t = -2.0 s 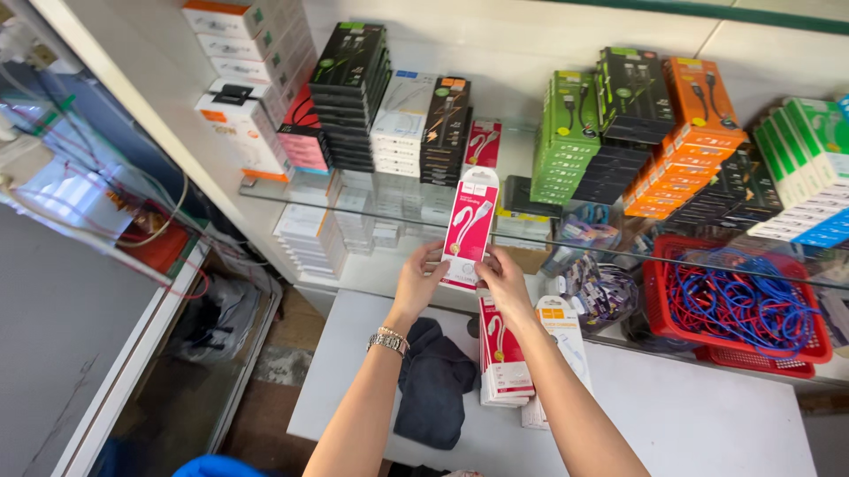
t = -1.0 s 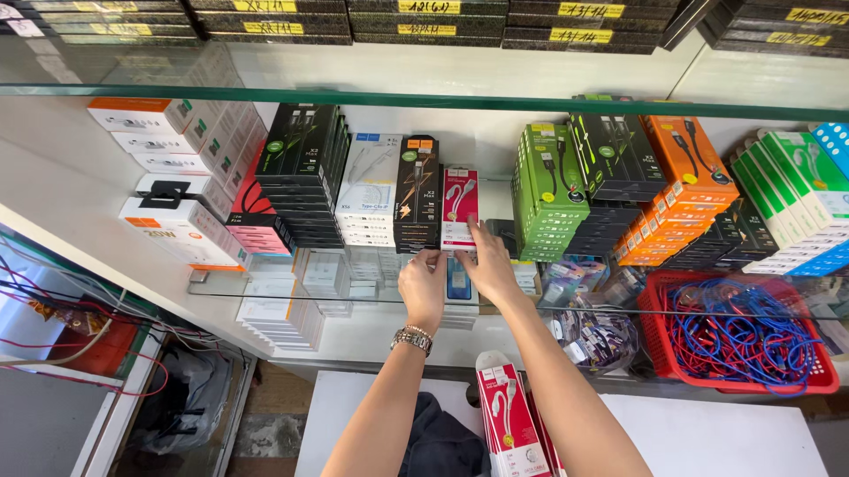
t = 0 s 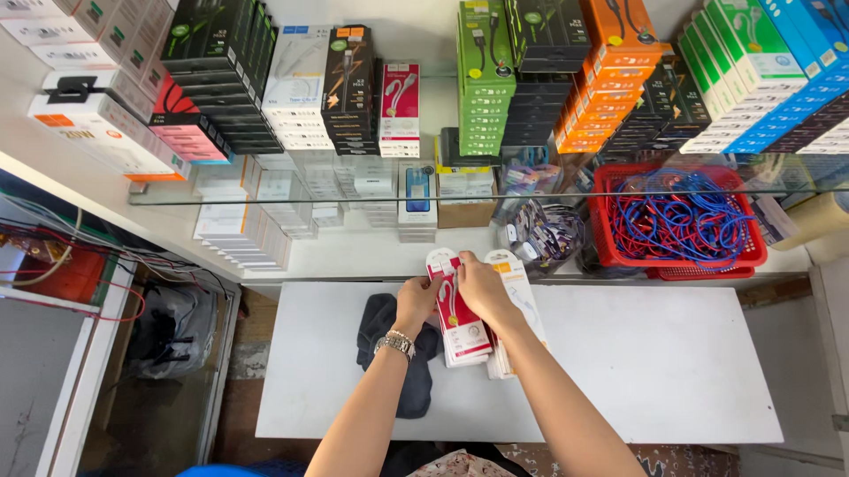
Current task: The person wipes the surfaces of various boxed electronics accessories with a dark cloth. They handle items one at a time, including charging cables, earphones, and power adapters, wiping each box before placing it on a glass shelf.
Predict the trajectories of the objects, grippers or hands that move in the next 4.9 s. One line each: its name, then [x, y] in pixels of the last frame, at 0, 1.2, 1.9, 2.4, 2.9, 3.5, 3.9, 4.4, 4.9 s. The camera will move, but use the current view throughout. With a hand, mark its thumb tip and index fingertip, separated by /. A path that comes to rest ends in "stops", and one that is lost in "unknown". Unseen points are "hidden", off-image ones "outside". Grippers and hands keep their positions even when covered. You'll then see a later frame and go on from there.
red and white cable box: [458, 307] [356, 329] [333, 293] [351, 294] [351, 302] [316, 284] [336, 283] [375, 232] [394, 126]
dark cloth: [402, 358] [381, 358] [359, 281] [385, 270] [421, 254] [364, 291] [404, 350] [401, 359] [401, 359]
left hand: [441, 278]/[436, 287] [336, 310]/[350, 309] [314, 278]/[349, 263] [366, 294]/[355, 270] [357, 283]/[345, 266] [292, 278]/[316, 259] [307, 266]/[325, 257] [359, 235]/[351, 228] [377, 178]/[373, 161]
right hand: [460, 265]/[461, 255] [368, 329]/[371, 317] [358, 307]/[344, 279] [382, 256]/[380, 228] [413, 246]/[421, 219] [355, 312]/[359, 276] [382, 329]/[389, 308] [401, 272]/[400, 250] [413, 157]/[425, 135]

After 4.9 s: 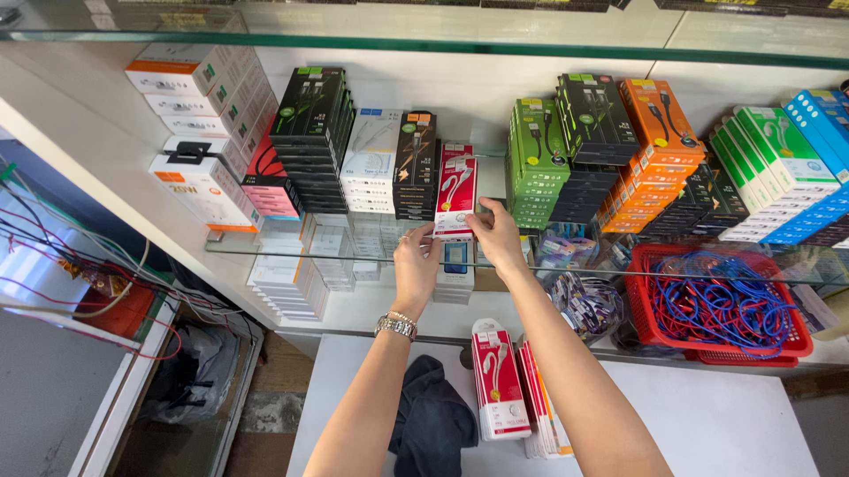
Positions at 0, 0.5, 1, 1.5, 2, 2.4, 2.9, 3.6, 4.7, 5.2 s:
red and white cable box: [455, 193] [457, 168] stops
red and white cable box: [497, 382] [497, 382] [497, 382] [502, 377] [473, 365] [383, 376] [404, 381] [435, 366] [380, 342] [428, 324]
dark cloth: [432, 419] [432, 419] [432, 419] [432, 419] [432, 419] [426, 435] [426, 330] [454, 316] [442, 363] [436, 429]
left hand: [437, 238]/[434, 223] [448, 213]/[444, 199] [459, 231]/[447, 202] [483, 333]/[468, 330] [465, 330]/[464, 333] [377, 346]/[378, 342] [407, 358]/[408, 349] [445, 345]/[435, 325] [347, 322]/[345, 319] [423, 292]/[416, 282]
right hand: [468, 221]/[479, 202] [465, 213]/[469, 190] [471, 211]/[476, 186] [511, 318]/[506, 315] [484, 333]/[482, 325] [426, 419]/[415, 381] [434, 337]/[441, 314] [458, 314]/[463, 299] [449, 361]/[458, 354] [450, 348]/[447, 329]

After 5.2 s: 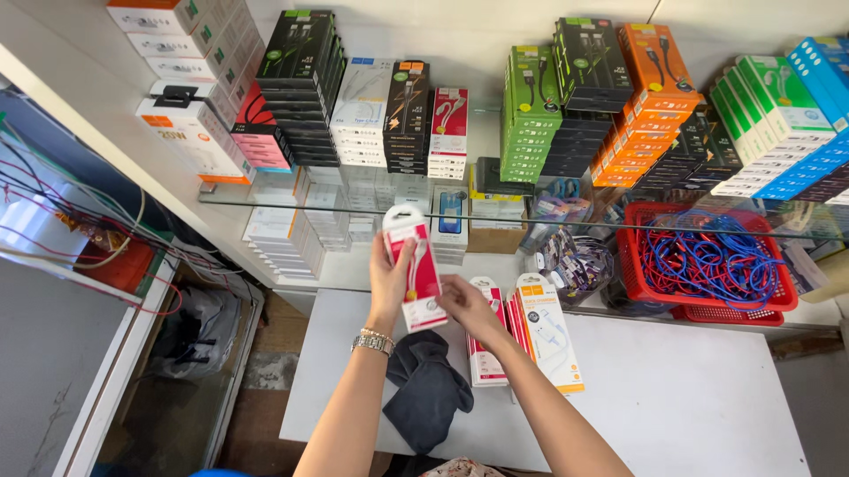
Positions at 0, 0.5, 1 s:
red and white cable box: [414, 268] [446, 156] [451, 118]
left hand: [410, 240]/[404, 232] [434, 200]/[424, 177] [442, 160]/[431, 151]
right hand: [438, 296]/[436, 280] [454, 191]/[465, 167] [455, 165]/[463, 136]

